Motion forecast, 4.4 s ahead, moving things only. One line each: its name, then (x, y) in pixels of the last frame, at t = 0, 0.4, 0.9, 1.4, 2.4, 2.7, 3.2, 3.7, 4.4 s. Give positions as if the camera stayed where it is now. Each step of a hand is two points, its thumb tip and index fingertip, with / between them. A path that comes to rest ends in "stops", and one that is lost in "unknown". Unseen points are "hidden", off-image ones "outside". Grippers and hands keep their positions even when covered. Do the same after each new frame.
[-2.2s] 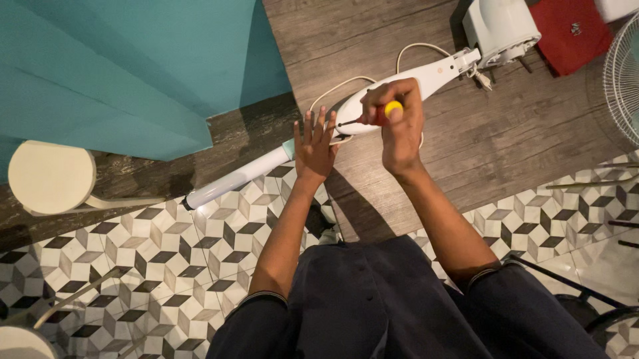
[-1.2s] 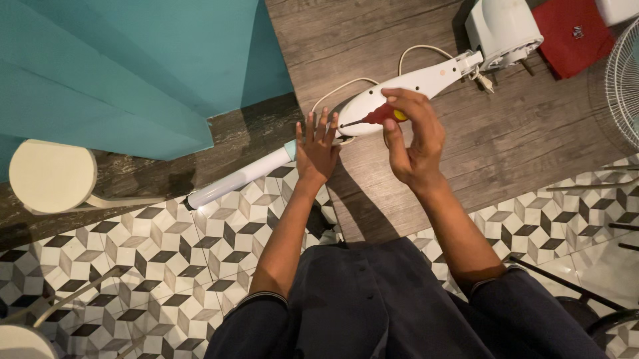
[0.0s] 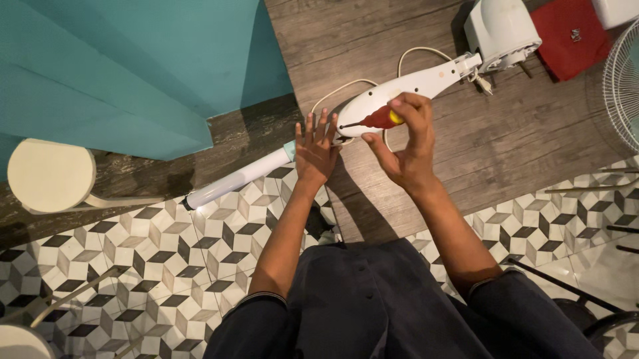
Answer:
red screwdriver with yellow cap: (376, 120) (379, 117) (377, 118) (399, 116) (363, 117) (372, 105) (384, 108) (370, 110) (373, 119)
right hand: (368, 131)/(395, 105) (372, 121)/(396, 99) (377, 126)/(391, 101) (392, 123)/(423, 105) (365, 132)/(367, 101) (362, 114)/(378, 84) (383, 115)/(398, 91) (368, 127)/(381, 98) (371, 128)/(386, 103)

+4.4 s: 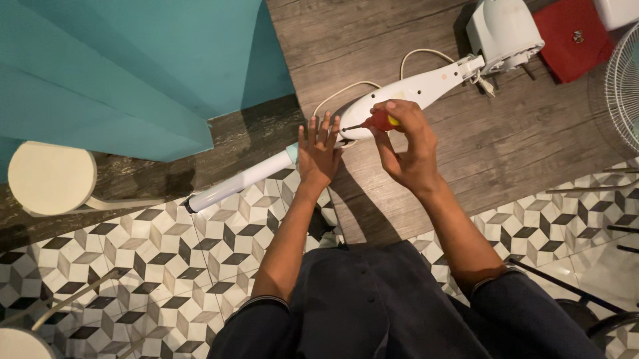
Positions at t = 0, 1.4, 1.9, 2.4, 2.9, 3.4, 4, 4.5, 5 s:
red screwdriver with yellow cap: (375, 122) (453, 144) (423, 152) (419, 160) (423, 164) (454, 169) (491, 161) (483, 137) (483, 130)
left hand: (343, 150)/(337, 116) (358, 146)/(339, 110) (356, 144)/(341, 110) (374, 168)/(373, 140) (387, 174)/(392, 167) (435, 145)/(441, 140) (474, 154)/(488, 128) (462, 155)/(465, 127) (461, 157)/(464, 129)
right hand: (373, 130)/(389, 106) (470, 137)/(503, 126) (448, 140)/(467, 137) (450, 148)/(466, 146) (460, 154)/(473, 154) (506, 174)/(509, 173) (541, 177)/(540, 180) (531, 153)/(532, 158) (524, 147)/(536, 150)

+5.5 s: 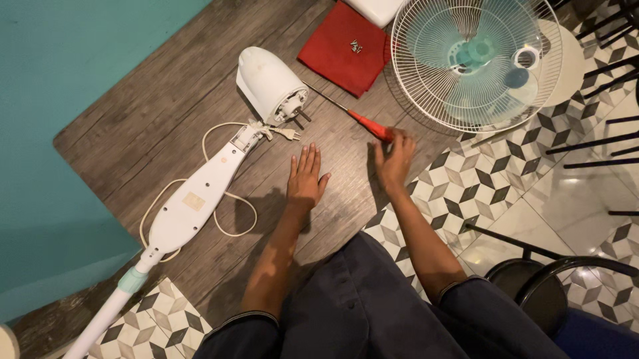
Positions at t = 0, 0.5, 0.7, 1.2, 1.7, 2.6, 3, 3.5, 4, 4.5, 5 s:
white plastic fan stand cover: (192, 202) (192, 202) (192, 202) (192, 202) (192, 202) (160, 209) (162, 206) (164, 207) (167, 207) (166, 211) (170, 207)
left hand: (329, 174)/(317, 148) (322, 196)/(310, 170) (318, 207)/(305, 180) (302, 227)/(292, 200) (259, 242)/(247, 219) (183, 231)/(138, 206) (181, 232)/(143, 206) (181, 235)/(141, 210) (180, 236)/(141, 209) (177, 239)/(137, 214) (177, 237)/(136, 213)
right hand: (375, 142)/(390, 130) (355, 171)/(364, 151) (345, 182)/(351, 162) (313, 202)/(318, 182) (265, 213)/(269, 193) (199, 205)/(222, 177) (192, 208)/(216, 180) (195, 209)/(216, 182) (191, 216)/(214, 184) (196, 223)/(165, 187) (198, 221)/(159, 188)

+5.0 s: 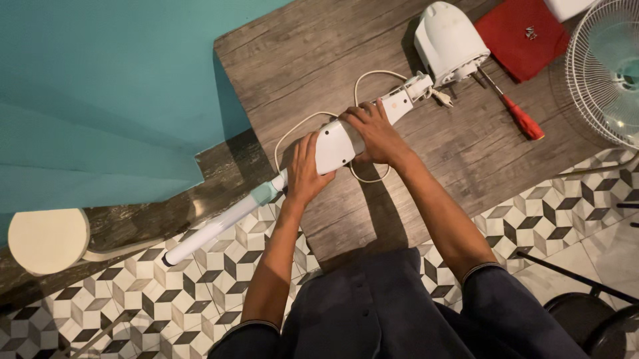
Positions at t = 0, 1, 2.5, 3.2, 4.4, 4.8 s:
red screwdriver with yellow cap: (512, 108) (512, 108) (512, 108) (512, 108) (575, 111) outside
white plastic fan stand cover: (349, 138) (356, 141) (383, 140) stops
left hand: (334, 170)/(317, 132) (332, 176)/(318, 135) (390, 200)/(381, 168) (494, 182)/(494, 148) (534, 159)/(531, 124) (515, 159)/(512, 122)
right hand: (358, 162)/(342, 115) (358, 168)/(338, 123) (410, 185)/(419, 156) (516, 167)/(530, 149) outside outside

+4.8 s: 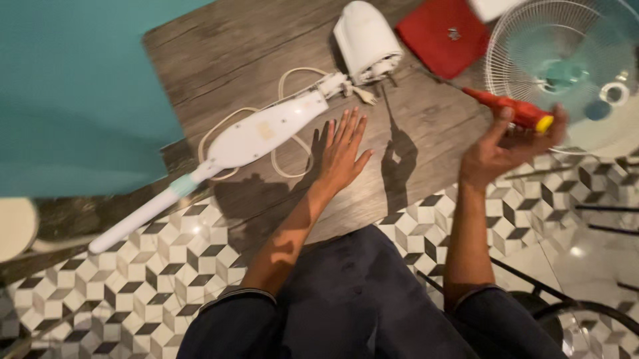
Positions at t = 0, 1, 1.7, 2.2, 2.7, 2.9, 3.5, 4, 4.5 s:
red screwdriver with yellow cap: (489, 100) (259, 117) (253, 119) (220, 126) (208, 136) (207, 132) (204, 126) (213, 129) (200, 118)
white plastic fan stand cover: (264, 132) (240, 130) (243, 130) (246, 132) stops
left hand: (372, 152)/(362, 117) (217, 169)/(180, 125) (211, 167)/(184, 128) (215, 168)/(188, 129) (215, 169)/(184, 129) (214, 169)/(185, 129) (215, 169)/(187, 130) (213, 168)/(185, 132) (219, 169)/(189, 131)
right hand: (503, 111)/(555, 109) (217, 128)/(223, 108) (205, 123)/(202, 98) (170, 131)/(140, 108) (158, 146)/(119, 128) (152, 145)/(119, 119) (136, 131)/(115, 112) (129, 133)/(140, 131) (114, 120)/(119, 112)

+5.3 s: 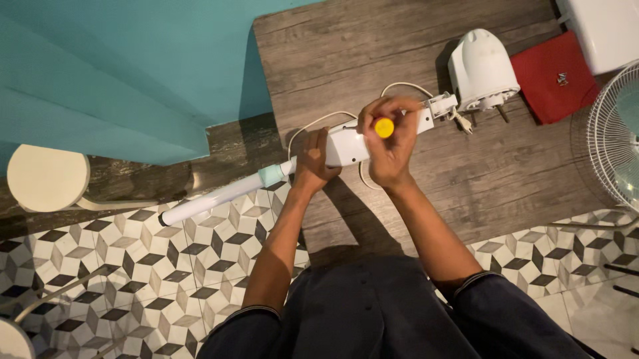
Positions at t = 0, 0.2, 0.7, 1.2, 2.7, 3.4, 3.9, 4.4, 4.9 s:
right hand: (378, 125)/(375, 117) (364, 123)/(372, 109) (362, 131)/(377, 120) (375, 129)/(390, 108) (384, 131)/(414, 103) (375, 139)/(396, 115) (372, 135)/(401, 112) (380, 137)/(401, 112) (378, 139)/(401, 123)

